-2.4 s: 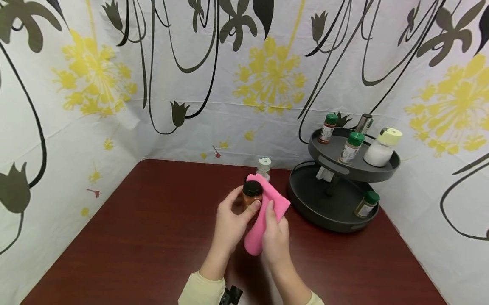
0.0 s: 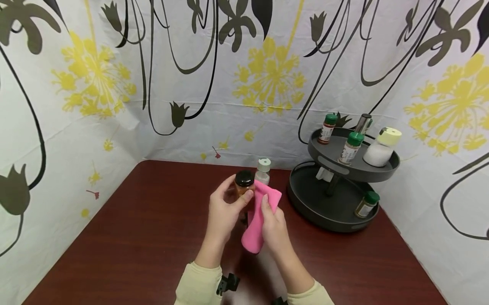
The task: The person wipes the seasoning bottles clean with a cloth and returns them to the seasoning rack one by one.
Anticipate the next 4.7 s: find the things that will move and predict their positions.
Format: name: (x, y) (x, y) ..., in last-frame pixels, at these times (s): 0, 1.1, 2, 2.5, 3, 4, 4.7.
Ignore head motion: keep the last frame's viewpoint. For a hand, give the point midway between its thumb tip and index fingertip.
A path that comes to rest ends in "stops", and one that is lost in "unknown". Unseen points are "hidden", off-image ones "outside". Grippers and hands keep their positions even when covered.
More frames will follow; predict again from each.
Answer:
brown spice jar with black lid: (244, 186) (248, 188) (251, 191) (256, 193) (250, 191) stops
pink cloth: (258, 219) (257, 212) (260, 219) (268, 206) (258, 222) (262, 216) (259, 219)
left hand: (250, 182) (254, 185) (257, 188) (261, 191) (257, 188) stops
right hand: (264, 198) (263, 195) (266, 198) (274, 183) (265, 199) (269, 189) (266, 192)

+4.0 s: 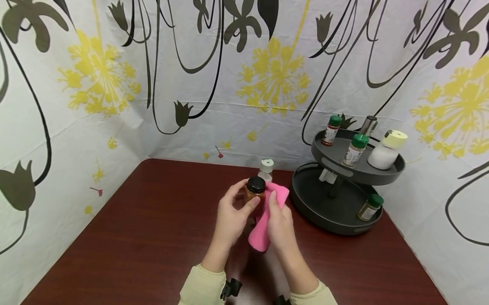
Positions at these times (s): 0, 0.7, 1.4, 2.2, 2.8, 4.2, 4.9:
pink cloth: (264, 217) (261, 220) (254, 223) (256, 224) (259, 210) (263, 216) (274, 208)
left hand: (259, 188) (258, 189) (253, 189) (255, 187) (256, 186) (247, 185) (253, 187)
right hand: (272, 190) (269, 193) (262, 201) (263, 198) (266, 193) (278, 193) (290, 186)

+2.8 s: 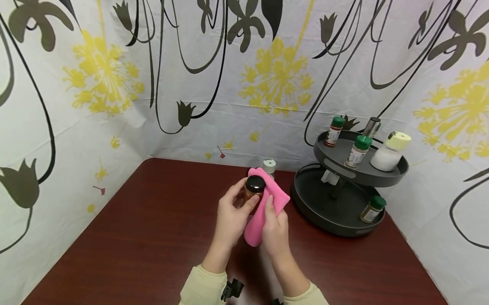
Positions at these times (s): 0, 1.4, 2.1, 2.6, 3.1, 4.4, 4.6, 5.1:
pink cloth: (261, 210) (265, 217) (276, 209) (268, 217) (257, 226) (263, 222) (258, 228) (260, 227)
left hand: (258, 187) (249, 186) (256, 188) (246, 185) (247, 184) (251, 188) stops
right hand: (268, 194) (280, 193) (292, 187) (282, 194) (267, 203) (272, 200) (268, 206) (271, 205)

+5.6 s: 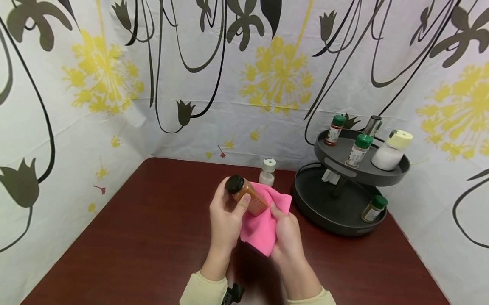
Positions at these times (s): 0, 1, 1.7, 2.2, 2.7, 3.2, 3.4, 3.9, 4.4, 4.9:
brown spice jar with black lid: (247, 194) (243, 194) (244, 196) (240, 193) (247, 194) (241, 193) (244, 193) (247, 195) (232, 192) (272, 167)
pink cloth: (264, 221) (258, 227) (260, 218) (255, 232) (263, 218) (255, 236) (265, 227) (255, 235) (279, 222) (293, 233)
left hand: (248, 185) (245, 187) (246, 188) (242, 184) (247, 185) (242, 184) (245, 184) (248, 186) (235, 186) (277, 161)
right hand: (274, 199) (267, 204) (268, 196) (267, 208) (273, 194) (265, 211) (274, 201) (265, 209) (291, 202) (304, 214)

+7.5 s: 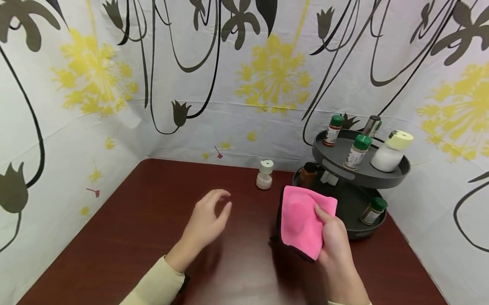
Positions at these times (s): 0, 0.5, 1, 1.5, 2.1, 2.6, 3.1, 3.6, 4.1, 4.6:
pink cloth: (304, 220) (307, 225) (305, 231) (304, 236) (294, 227) (291, 225) (284, 223) (272, 213) (253, 202) (260, 202)
small white shaker with pale green lid: (265, 175) (265, 175) (267, 170) (266, 173) (252, 171) (236, 194) (242, 208) (247, 213) (239, 219) (242, 213)
left hand: (236, 200) (258, 186) (270, 170) (270, 172) (260, 169) (243, 190) (248, 203) (256, 206) (254, 217) (253, 207)
right hand: (317, 201) (321, 206) (319, 211) (319, 215) (309, 208) (305, 206) (297, 204) (274, 194) (252, 196) (253, 193)

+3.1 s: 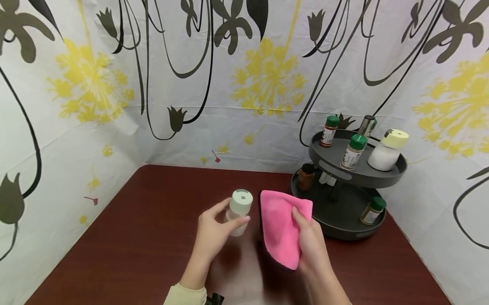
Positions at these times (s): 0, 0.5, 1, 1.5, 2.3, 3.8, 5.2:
pink cloth: (282, 225) (269, 216) (250, 205) (256, 205) (258, 199) (244, 205) (239, 200)
small white shaker with pale green lid: (239, 212) (244, 217) (236, 224) (239, 217) (243, 220) (235, 224) (227, 222)
left hand: (245, 206) (253, 210) (252, 220) (250, 211) (254, 214) (252, 225) (240, 213)
right hand: (294, 206) (271, 197) (249, 200) (250, 196) (247, 196) (235, 205) (235, 201)

